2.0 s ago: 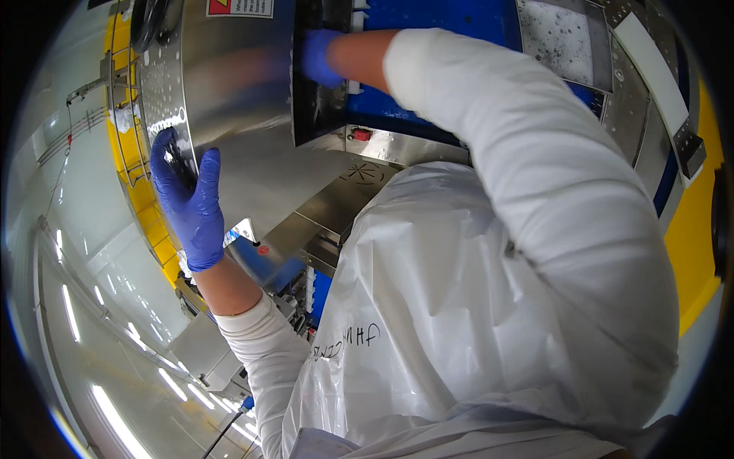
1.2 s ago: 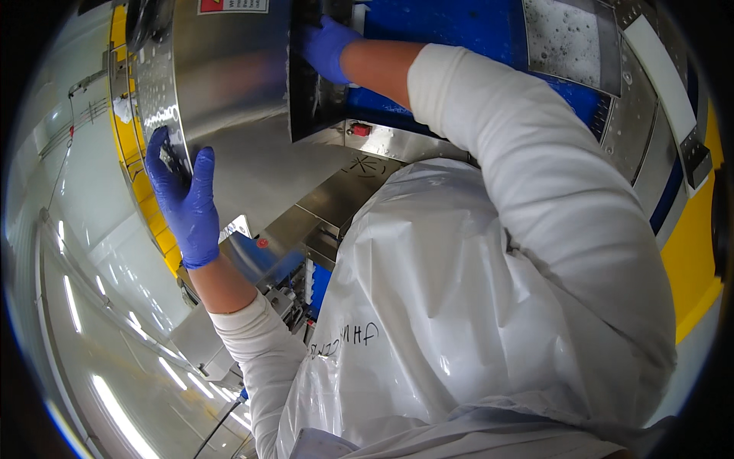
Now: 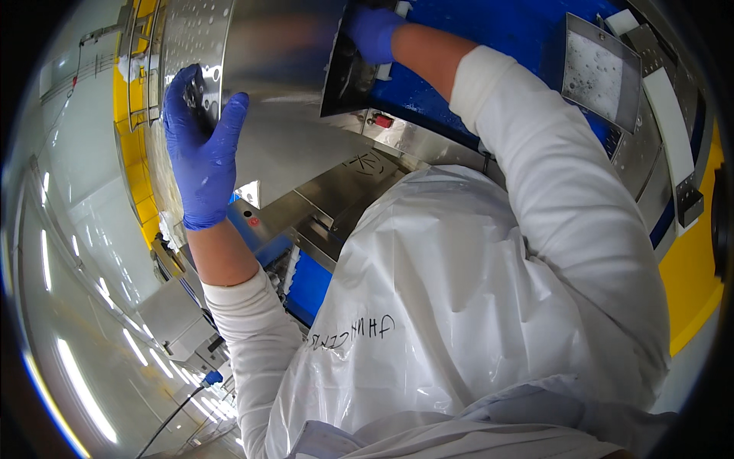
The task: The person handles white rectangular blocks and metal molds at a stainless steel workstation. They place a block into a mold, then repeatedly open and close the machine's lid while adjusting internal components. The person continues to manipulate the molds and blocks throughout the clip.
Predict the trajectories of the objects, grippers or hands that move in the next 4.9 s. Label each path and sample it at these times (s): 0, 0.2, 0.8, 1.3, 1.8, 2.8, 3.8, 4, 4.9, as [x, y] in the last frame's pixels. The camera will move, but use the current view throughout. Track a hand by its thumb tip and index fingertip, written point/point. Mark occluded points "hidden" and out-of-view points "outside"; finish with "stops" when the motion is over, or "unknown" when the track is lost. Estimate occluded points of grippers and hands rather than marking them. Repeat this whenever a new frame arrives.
left hand: [240, 101]/[196, 71] [237, 106]/[195, 76] [225, 104]/[194, 73] [229, 106]/[193, 77] [236, 103]/[191, 73] [239, 102]/[196, 72] stops
right hand: [375, 57]/[351, 35] [379, 57]/[343, 36] [365, 58]/[346, 49] [374, 56]/[345, 41] [382, 56]/[346, 32] [377, 61]/[345, 38] [368, 37]/[354, 28] stops

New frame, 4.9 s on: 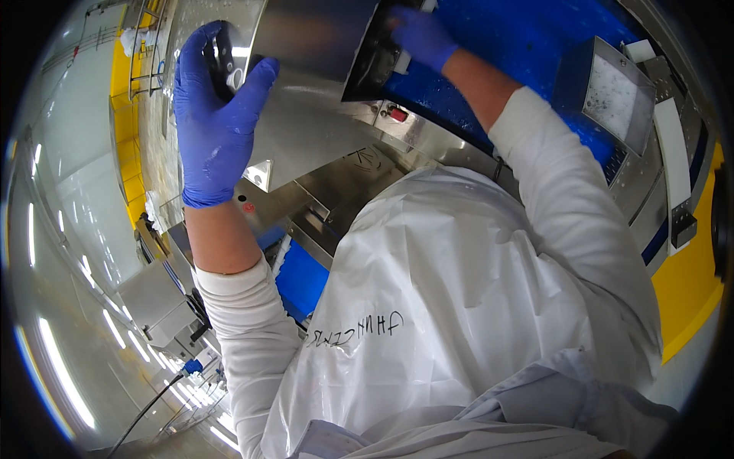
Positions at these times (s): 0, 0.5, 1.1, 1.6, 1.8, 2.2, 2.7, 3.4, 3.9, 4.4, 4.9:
dark green scouring pad: [390, 25] [384, 39] [383, 30] [386, 28] [396, 12] [375, 60] [362, 80] [376, 54] [368, 67] [376, 56] [361, 82]
right hand: [385, 28]/[382, 16] [389, 31]/[383, 20] [391, 23]/[385, 18] [393, 30]/[385, 20] [389, 21]/[382, 11] [374, 66]/[370, 53] [371, 68]/[366, 64] [373, 65]/[365, 58] [375, 68]/[367, 61] [374, 65]/[368, 63] [371, 82]/[365, 78]

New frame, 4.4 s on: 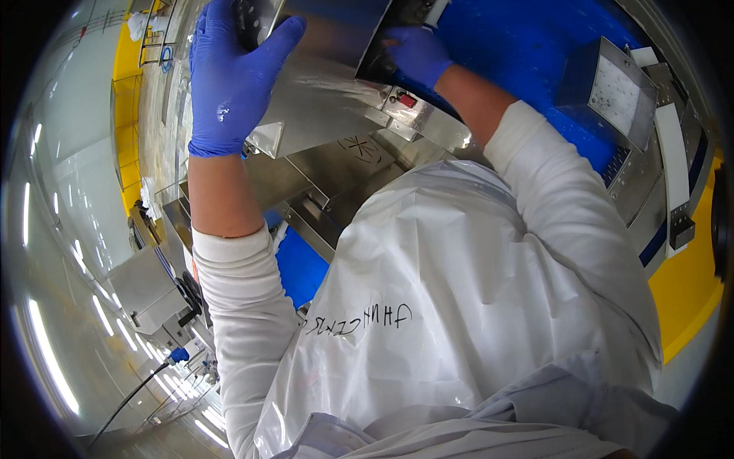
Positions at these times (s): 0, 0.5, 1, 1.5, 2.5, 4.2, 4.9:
dark green scouring pad: [388, 44] [371, 68] [390, 41] [378, 64] [611, 19] outside hidden
right hand: [385, 52]/[379, 50] [381, 68]/[375, 65] [387, 59]/[380, 54] [389, 64]/[379, 53] [605, 18]/[599, 5] outside outside

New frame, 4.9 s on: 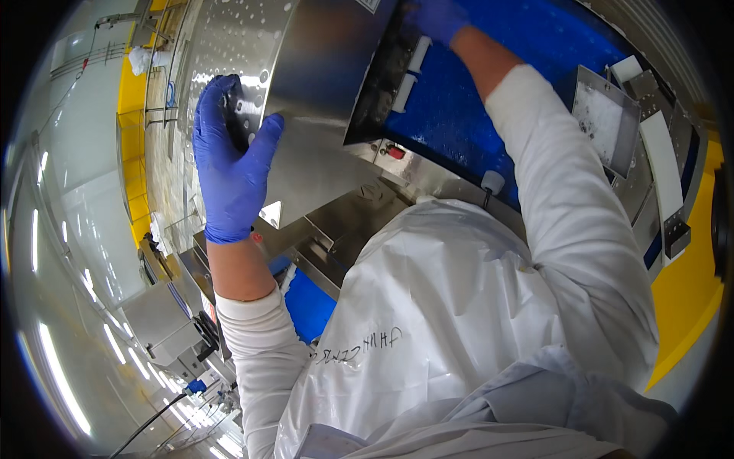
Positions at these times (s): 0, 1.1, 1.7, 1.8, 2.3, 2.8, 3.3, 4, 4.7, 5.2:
dark green scouring pad: hidden [416, 23] [396, 29] [396, 31] [397, 37] [397, 44] [393, 51] [410, 7] outside outside
left hand: [274, 118]/[238, 80] [275, 109]/[239, 69] [270, 121]/[231, 82] [275, 118]/[235, 76] [273, 117]/[235, 78] [272, 114]/[235, 75] [273, 111]/[238, 74] [267, 125]/[231, 82] [260, 141]/[227, 84] [255, 143]/[223, 86]
right hand: [408, 15]/[406, 8] [418, 19]/[407, 15] [395, 22]/[402, 28] [403, 18]/[413, 19] [400, 14]/[403, 23] [390, 45]/[393, 53] [383, 52]/[393, 55] [405, 5]/[413, 12] outside outside

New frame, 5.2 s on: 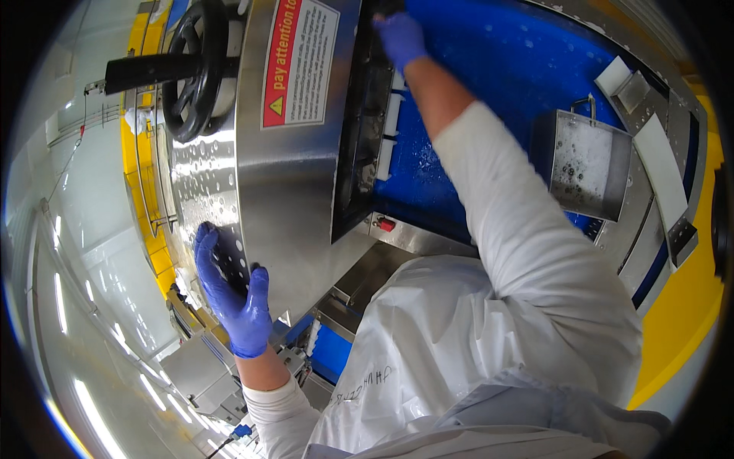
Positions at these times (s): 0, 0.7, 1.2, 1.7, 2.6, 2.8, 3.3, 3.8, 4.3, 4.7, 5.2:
dark green scouring pad: [381, 15] [385, 7] [383, 22] [381, 38] [575, 108] [470, 42] [410, 37] [372, 38] hidden hidden hidden
left hand: [254, 275]/[210, 234] [256, 275]/[212, 237] [260, 275]/[214, 238] [256, 254]/[215, 222] [271, 265]/[232, 244] [265, 269]/[234, 245] [260, 282]/[234, 251] [255, 283]/[234, 253] [249, 280]/[232, 249] stops
right hand: [368, 25]/[380, 33] [378, 0]/[380, 12] [382, 6]/[393, 10] [373, 42]/[386, 46] [577, 120]/[577, 107] [474, 51]/[478, 39] [372, 15]/[374, 12] [378, 38]/[381, 37] [382, 17]/[386, 18] [376, 8]/[379, 5] outside

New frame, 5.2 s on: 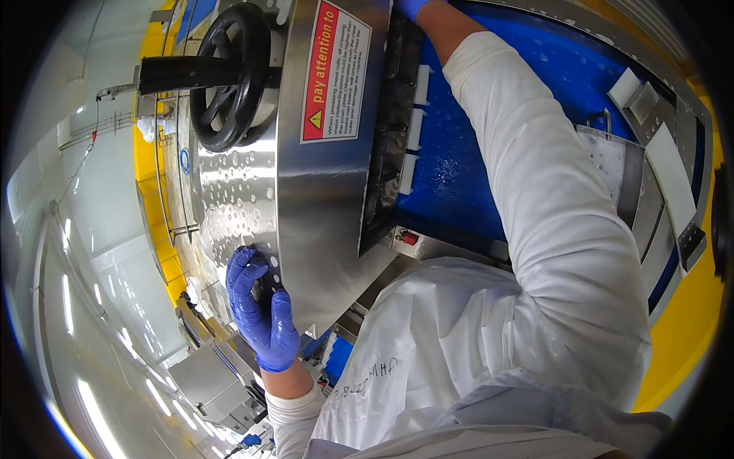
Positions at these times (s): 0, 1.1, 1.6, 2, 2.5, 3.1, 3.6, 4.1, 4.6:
right hand: outside [384, 43]/[381, 31] [383, 39]/[380, 19] [386, 32]/[384, 7] [380, 56]/[374, 45] [365, 83]/[377, 53] [356, 72]/[357, 59] [377, 78]/[374, 64] [373, 43]/[375, 27]

